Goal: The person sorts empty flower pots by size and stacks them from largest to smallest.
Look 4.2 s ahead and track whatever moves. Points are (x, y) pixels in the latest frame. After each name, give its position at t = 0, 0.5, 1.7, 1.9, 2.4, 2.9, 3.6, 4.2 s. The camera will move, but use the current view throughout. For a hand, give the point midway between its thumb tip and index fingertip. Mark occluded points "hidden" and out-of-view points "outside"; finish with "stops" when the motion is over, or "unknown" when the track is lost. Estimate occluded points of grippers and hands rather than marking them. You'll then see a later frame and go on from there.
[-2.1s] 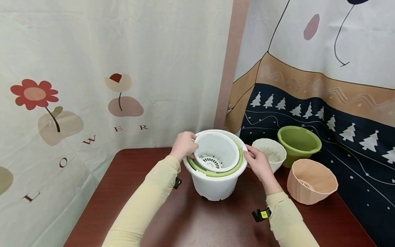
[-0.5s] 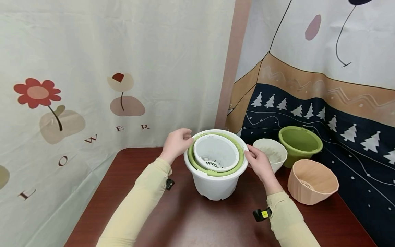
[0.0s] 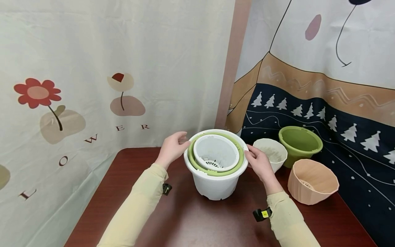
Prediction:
left hand: (183, 137) (180, 142) (182, 148) stops
right hand: (240, 148) (240, 148) (241, 148) (244, 149) (251, 150) (261, 148) (280, 146) (286, 143)

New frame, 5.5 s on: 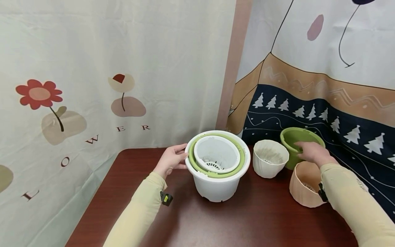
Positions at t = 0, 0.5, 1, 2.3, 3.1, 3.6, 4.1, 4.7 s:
small green plastic flower pot: (300, 145) (300, 146) (300, 146) (300, 147) (306, 139) (309, 131) (303, 123) (281, 117)
right hand: (292, 150) (294, 152) (294, 154) (296, 144) (306, 139) (314, 132) (310, 126) (291, 124)

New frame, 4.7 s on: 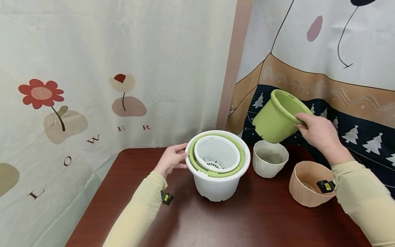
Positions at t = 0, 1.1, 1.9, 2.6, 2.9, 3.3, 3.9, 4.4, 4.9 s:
small green plastic flower pot: (281, 117) (245, 119) (229, 133) (224, 141) (223, 142) (221, 145) (218, 148) (218, 148) (217, 151)
right hand: (291, 124) (258, 128) (242, 141) (235, 150) (233, 152) (228, 157) (224, 162) stops

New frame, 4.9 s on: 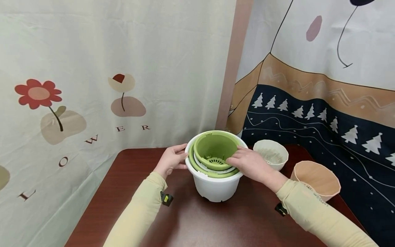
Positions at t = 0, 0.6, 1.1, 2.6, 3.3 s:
right hand: (226, 163) (227, 163) (241, 155) (275, 145) (281, 149)

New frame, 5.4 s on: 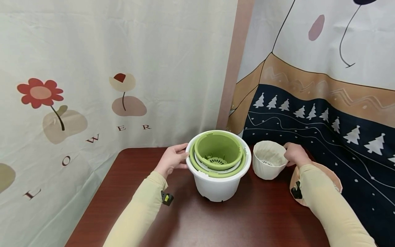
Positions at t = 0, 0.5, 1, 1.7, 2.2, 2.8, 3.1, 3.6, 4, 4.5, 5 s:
cream ribbed flower pot: (270, 160) (272, 155) (274, 148) (272, 137) (268, 127) (259, 120) (251, 119) (240, 122) (232, 129) (225, 138) (224, 141)
right hand: (282, 154) (285, 150) (289, 144) (288, 133) (284, 122) (274, 113) (266, 111) (253, 111) (244, 116) (235, 124) (232, 128)

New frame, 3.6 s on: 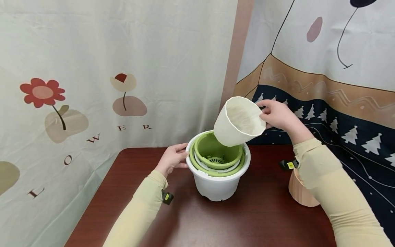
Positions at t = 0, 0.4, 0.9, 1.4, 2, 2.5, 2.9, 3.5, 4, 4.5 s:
cream ribbed flower pot: (239, 121) (231, 129) (225, 138) (223, 141) (221, 143) (218, 146) stops
right hand: (252, 111) (243, 116) (234, 124) (231, 128) (228, 130) (223, 133) (223, 133) (224, 134) (227, 135) (236, 136)

